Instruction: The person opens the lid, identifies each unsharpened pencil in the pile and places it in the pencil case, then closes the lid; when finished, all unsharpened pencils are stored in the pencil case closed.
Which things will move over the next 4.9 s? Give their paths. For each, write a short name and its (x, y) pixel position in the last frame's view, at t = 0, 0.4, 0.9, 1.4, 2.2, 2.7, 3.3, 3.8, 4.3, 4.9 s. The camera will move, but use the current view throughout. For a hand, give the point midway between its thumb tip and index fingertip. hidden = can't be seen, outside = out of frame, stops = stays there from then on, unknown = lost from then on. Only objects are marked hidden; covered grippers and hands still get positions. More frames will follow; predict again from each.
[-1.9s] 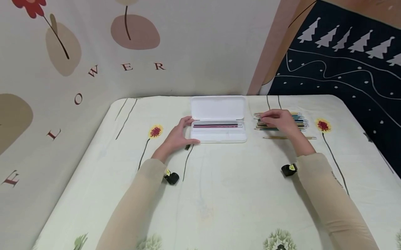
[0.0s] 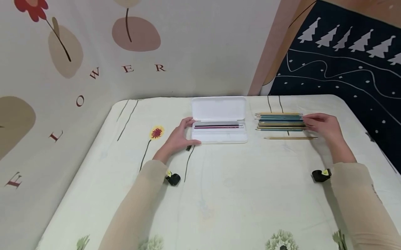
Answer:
pale yellow pencil: (283, 126) (283, 126) (283, 126) (283, 126) (283, 126) (284, 125) (285, 122) (278, 120) (268, 121) (252, 122)
right hand: (298, 118) (303, 123) (303, 126) (304, 127) (304, 128) (306, 124) (308, 118) (301, 115) (291, 114) (273, 114)

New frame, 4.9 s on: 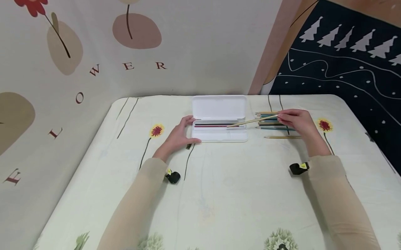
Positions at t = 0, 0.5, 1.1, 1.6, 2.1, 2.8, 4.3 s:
pale yellow pencil: (253, 121) (241, 122) (231, 123) (223, 126) (219, 127) stops
right hand: (274, 113) (260, 112) (249, 114) (241, 119) (239, 123) (244, 122) (271, 117)

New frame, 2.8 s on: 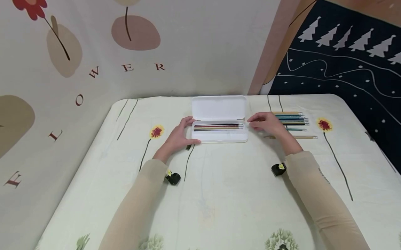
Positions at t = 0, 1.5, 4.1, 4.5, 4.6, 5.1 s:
dark striped pencil: (284, 124) (284, 124) hidden (278, 118) (275, 117) (256, 121)
right hand: (244, 122) (271, 117) unknown

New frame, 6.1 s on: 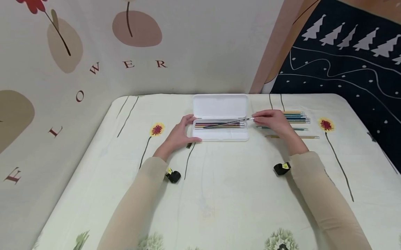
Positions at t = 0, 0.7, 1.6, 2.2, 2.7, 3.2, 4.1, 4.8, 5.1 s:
dark striped pencil: (228, 124) (220, 128) stops
right hand: (249, 116) (240, 120) (248, 117) (260, 116) (275, 113) (298, 112) (303, 122) (303, 120) (305, 115)

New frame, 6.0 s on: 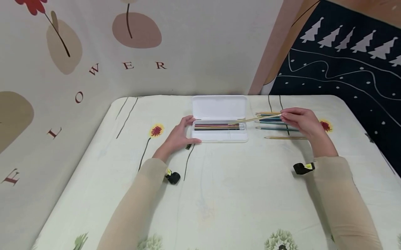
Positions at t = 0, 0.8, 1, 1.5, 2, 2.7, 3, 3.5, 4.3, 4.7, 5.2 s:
golden yellow pencil: (254, 119) (229, 125) (224, 126) (219, 129) stops
right hand: (277, 111) (249, 118) (244, 119) (241, 121) (248, 120) (260, 118) (268, 117) (290, 111) (306, 119) (305, 121) (308, 119)

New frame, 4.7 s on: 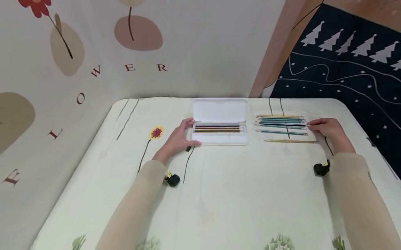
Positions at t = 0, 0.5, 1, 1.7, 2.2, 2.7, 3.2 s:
dark blue pencil: (283, 124) (286, 123) (267, 123) (241, 124) (222, 127) (219, 129) (220, 130)

